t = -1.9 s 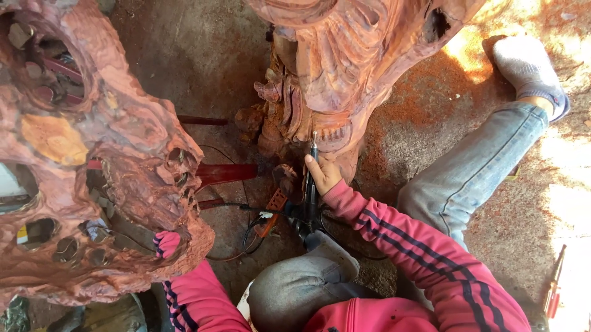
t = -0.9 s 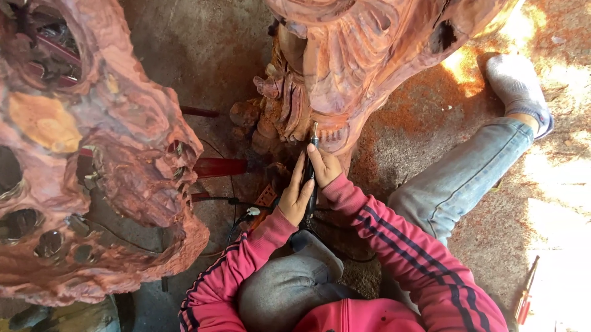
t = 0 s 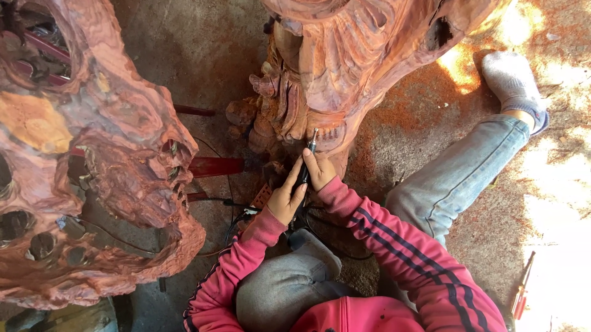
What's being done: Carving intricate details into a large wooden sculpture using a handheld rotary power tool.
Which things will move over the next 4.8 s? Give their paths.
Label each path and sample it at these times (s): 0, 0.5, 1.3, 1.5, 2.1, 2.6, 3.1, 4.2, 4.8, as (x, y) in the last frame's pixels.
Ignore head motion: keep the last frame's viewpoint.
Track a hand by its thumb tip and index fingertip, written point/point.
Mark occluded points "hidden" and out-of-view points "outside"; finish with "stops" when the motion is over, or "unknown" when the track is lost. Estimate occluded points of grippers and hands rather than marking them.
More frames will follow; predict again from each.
thin metal carving bit: (316, 133) (310, 132) (307, 132) (305, 133) (308, 135) (305, 138) (309, 139) (303, 139) (309, 137)

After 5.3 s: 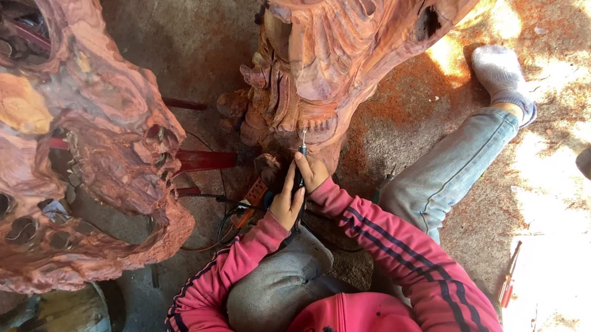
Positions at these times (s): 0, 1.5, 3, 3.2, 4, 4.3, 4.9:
black rotary tool handpiece: (299, 177) (319, 207) outside outside (576, 329) outside outside
thin metal carving bit: (304, 135) (327, 156) hidden hidden outside outside outside
left hand: (302, 190)/(294, 161) (176, 214)/(171, 208) (151, 154)/(157, 155) (151, 150)/(166, 154) (152, 154)/(160, 158) (143, 163)/(156, 165) (160, 169)/(159, 167)
right hand: (296, 151)/(300, 171) (311, 179)/(317, 199) outside unknown

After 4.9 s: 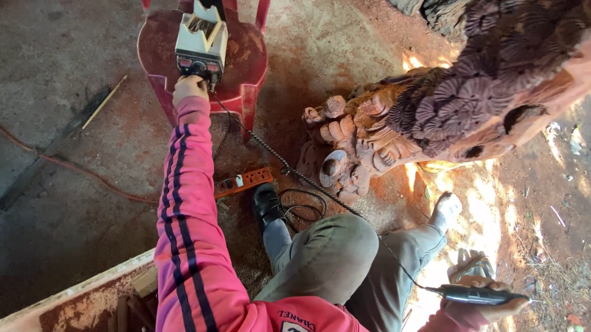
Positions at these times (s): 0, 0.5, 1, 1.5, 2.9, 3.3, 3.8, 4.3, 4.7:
black rotary tool handpiece: (478, 295) (453, 289) (399, 262) (394, 291) (390, 226) (384, 226) (377, 249) (383, 258) (382, 257)
thin metal carving bit: (537, 301) (493, 294) (454, 287) (419, 282) hidden hidden hidden hidden hidden
small grinding disc bit: hidden hidden hidden hidden hidden hidden (462, 257) (450, 263) (448, 262)
left hand: (202, 84)/(203, 83) (255, 141)/(252, 138) (371, 267)/(371, 255) (359, 290)/(356, 285) (392, 252)/(380, 253) (384, 253)/(376, 251) (366, 271)/(368, 264) (368, 279)/(370, 274) (368, 279)/(368, 274)
right hand: (528, 308)/(495, 295) (494, 288)/(463, 280) (417, 253)/(400, 252) (425, 285)/(420, 288) (380, 262)/(383, 256) (383, 255)/(388, 250) (465, 258)/(465, 257) (458, 260)/(461, 259) (458, 259)/(459, 258)

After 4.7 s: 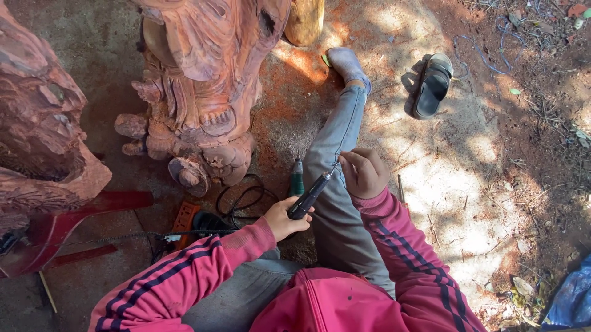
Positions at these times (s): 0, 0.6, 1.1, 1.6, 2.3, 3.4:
black rotary tool handpiece: (309, 196) (310, 195) (309, 192) (306, 187) (318, 198) (389, 177)
small grinding disc bit: (337, 164) (339, 162) (334, 161) (326, 156) (342, 166) (429, 138)
left hand: (310, 226)/(310, 220) (309, 225)/(312, 215) (307, 221)/(309, 210) (311, 216)/(310, 210) (318, 235)/(307, 236) (66, 218)/(63, 216)
right hand: (343, 153)/(344, 151) (343, 152)/(344, 150) (337, 158)/(338, 155) (324, 181)/(319, 145) (303, 221)/(281, 220) (417, 153)/(392, 178)

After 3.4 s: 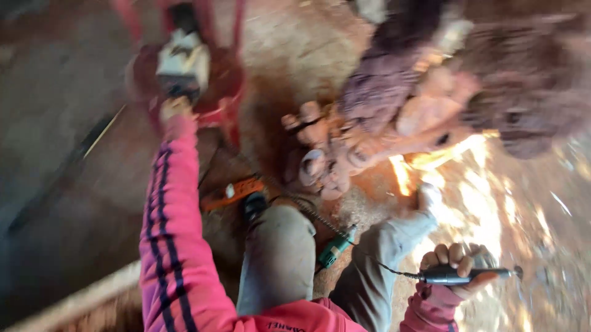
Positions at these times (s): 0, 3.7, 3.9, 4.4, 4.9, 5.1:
black rotary tool handpiece: (459, 276) outside (440, 315) (390, 293) (394, 300) (409, 314)
small grinding disc bit: (518, 272) outside (491, 296) (432, 274) (434, 279) (455, 299)
right hand: (497, 275)/(462, 278) outside (474, 306)/(448, 316) (407, 278)/(390, 296) (406, 284)/(386, 302) (420, 301)/(397, 317)

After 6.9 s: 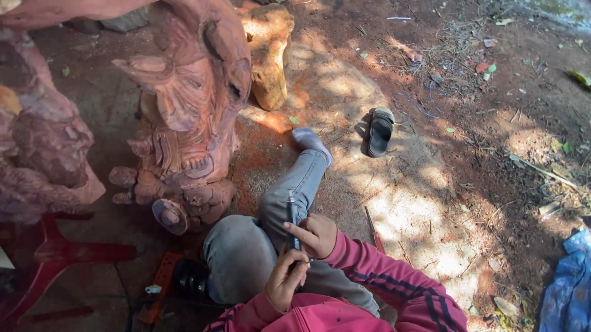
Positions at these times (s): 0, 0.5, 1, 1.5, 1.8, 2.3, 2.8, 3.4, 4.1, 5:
black rotary tool handpiece: (295, 235) (333, 226) (358, 235) (344, 256) (344, 262) (347, 242) (341, 225) stops
thin metal carving bit: hidden hidden (266, 100) (287, 208) (296, 217) (307, 231) stops
small grinding disc bit: (291, 191) (334, 177) (343, 184) (306, 214) (307, 227) (303, 230) hidden hidden hidden hidden
left hand: (303, 265)/(307, 263) (294, 221)/(298, 215) (268, 106)/(267, 107) (288, 207)/(287, 205) (296, 216)/(295, 213) (308, 231)/(308, 226) stops
right hand: (292, 235)/(287, 223) (316, 214)/(328, 201) (337, 222)/(349, 210) (319, 266)/(317, 228) (316, 253)/(317, 241) (318, 233)/(320, 237) (312, 223)/(321, 232) stops

